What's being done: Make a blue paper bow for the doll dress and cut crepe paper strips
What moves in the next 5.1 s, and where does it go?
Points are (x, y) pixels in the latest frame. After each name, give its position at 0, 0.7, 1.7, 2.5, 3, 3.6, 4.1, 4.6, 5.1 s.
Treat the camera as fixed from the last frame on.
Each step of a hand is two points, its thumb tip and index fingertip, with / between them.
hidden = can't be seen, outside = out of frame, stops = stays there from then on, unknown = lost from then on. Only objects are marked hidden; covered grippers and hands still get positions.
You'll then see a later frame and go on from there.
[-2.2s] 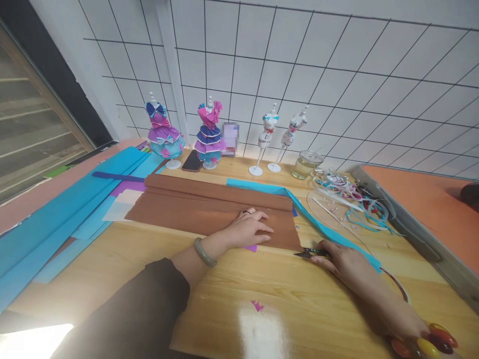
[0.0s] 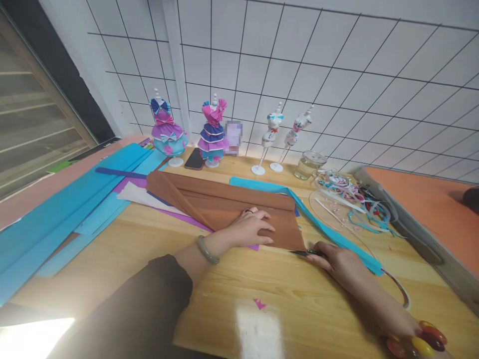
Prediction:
small black and yellow thread snips: (305, 253) (303, 253) (297, 250) (297, 251) (291, 248) (290, 248) (287, 248) (284, 247) (281, 246)
right hand: (308, 256)/(312, 256) (303, 255)/(309, 256) (298, 254)/(304, 255) (298, 256)/(303, 255) (292, 253)/(293, 249) (291, 253)/(294, 251) (287, 251)/(290, 248) (285, 253)/(288, 247) (282, 250)/(288, 249)

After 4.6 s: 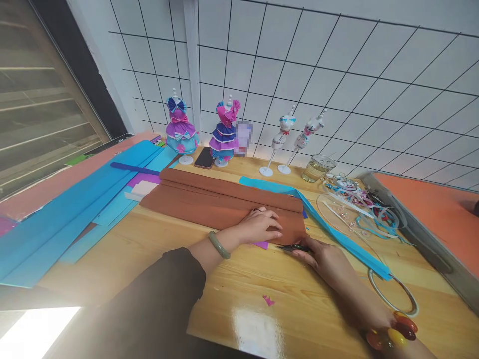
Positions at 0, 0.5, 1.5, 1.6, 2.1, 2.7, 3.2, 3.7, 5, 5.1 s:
small black and yellow thread snips: (293, 247) (289, 246) (282, 246) (283, 246) (284, 245) (280, 245) (277, 243) (277, 244) (268, 240) (268, 240)
left hand: (282, 237)/(283, 233) (282, 235)/(282, 232) (266, 233)/(264, 221) stops
right hand: (294, 252)/(296, 247) (291, 250)/(296, 249) (284, 248)/(288, 247) (284, 248)/(289, 247) (285, 250)/(290, 248) (280, 248)/(287, 246) (275, 247)/(282, 245) (276, 248)/(284, 247) (264, 244)/(273, 241) (263, 244)/(272, 240)

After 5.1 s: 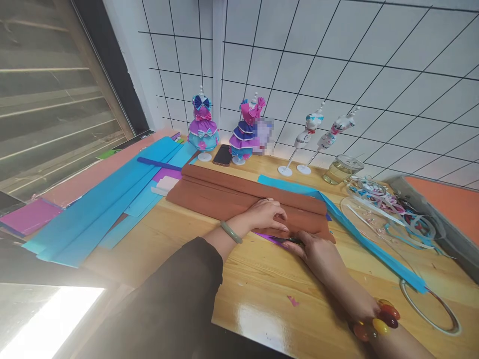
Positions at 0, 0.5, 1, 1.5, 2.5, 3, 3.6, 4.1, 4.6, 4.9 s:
small black and yellow thread snips: (290, 240) (290, 240) (284, 239) (285, 239) (277, 237) (273, 235) (336, 257) (332, 226) (359, 227) (347, 240)
brown crepe paper sheet: (250, 198) (250, 199) (250, 199) (251, 200) (251, 200) (250, 199) (250, 201) (250, 203) (275, 212) (278, 214)
narrow blue crepe paper piece: (338, 213) (338, 213) (338, 213) (338, 213) (338, 213) (338, 213) (338, 213) (338, 213) (362, 213) (364, 217)
right hand: (286, 243)/(293, 241) (287, 245)/(295, 243) (279, 243)/(289, 239) (281, 243)/(291, 241) (272, 241)/(281, 235) (269, 239)/(279, 236) (322, 259)/(326, 260) (324, 236)/(332, 245) (356, 233)/(356, 238) (342, 244)/(344, 242)

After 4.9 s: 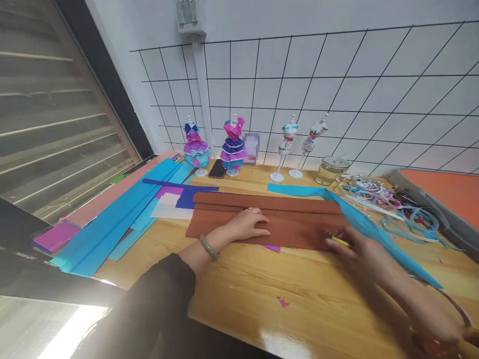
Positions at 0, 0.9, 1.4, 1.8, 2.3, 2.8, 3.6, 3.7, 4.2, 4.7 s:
small black and yellow thread snips: (336, 238) (313, 256) (310, 254) (298, 251) (297, 250) (296, 249) (293, 250) stops
right hand: (330, 243)/(335, 241) (320, 263)/(325, 262) (315, 261)/(320, 259) (303, 254)/(312, 258) (301, 253)/(303, 248) (301, 253)/(301, 247) (296, 252)/(301, 249) (296, 252)/(302, 250) (291, 251)/(295, 247) (292, 252)/(298, 250)

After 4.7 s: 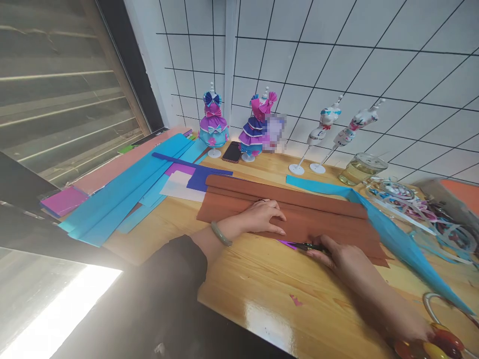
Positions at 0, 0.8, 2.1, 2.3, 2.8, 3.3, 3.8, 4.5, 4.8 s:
small black and yellow thread snips: (306, 246) (301, 245) (291, 243) (291, 243) (286, 242) (288, 243) (283, 243) (282, 241) (277, 240)
left hand: (285, 236)/(286, 222) (285, 236)/(286, 222) (285, 236)/(286, 223) (285, 236)/(285, 223) (285, 236)/(286, 222) (282, 233)/(284, 221) (259, 231)/(266, 224) (258, 230)/(265, 225) (259, 227)/(265, 225)
right hand: (309, 251)/(314, 249) (304, 251)/(310, 247) (293, 248)/(302, 245) (293, 248)/(301, 244) (288, 246)/(295, 243) (290, 249)/(298, 246) (286, 248)/(296, 247) (285, 245)/(291, 245) (279, 245)/(286, 243)

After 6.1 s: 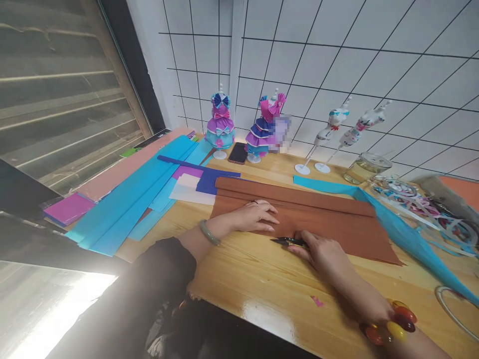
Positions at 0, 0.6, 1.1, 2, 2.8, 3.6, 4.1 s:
small black and yellow thread snips: (287, 241) (283, 239) (280, 239) (271, 237) (266, 237) stops
left hand: (273, 231)/(279, 226) (273, 230)/(279, 226) (261, 228)/(266, 221) (262, 228)/(265, 223) (261, 228)/(264, 223) (247, 227)/(249, 222) (247, 226)/(250, 222)
right hand: (291, 246)/(295, 241) (285, 245)/(291, 241) (283, 244)/(289, 238) (273, 242)/(279, 236) (268, 241)/(274, 235) (266, 241)/(275, 237) (264, 240)/(272, 238)

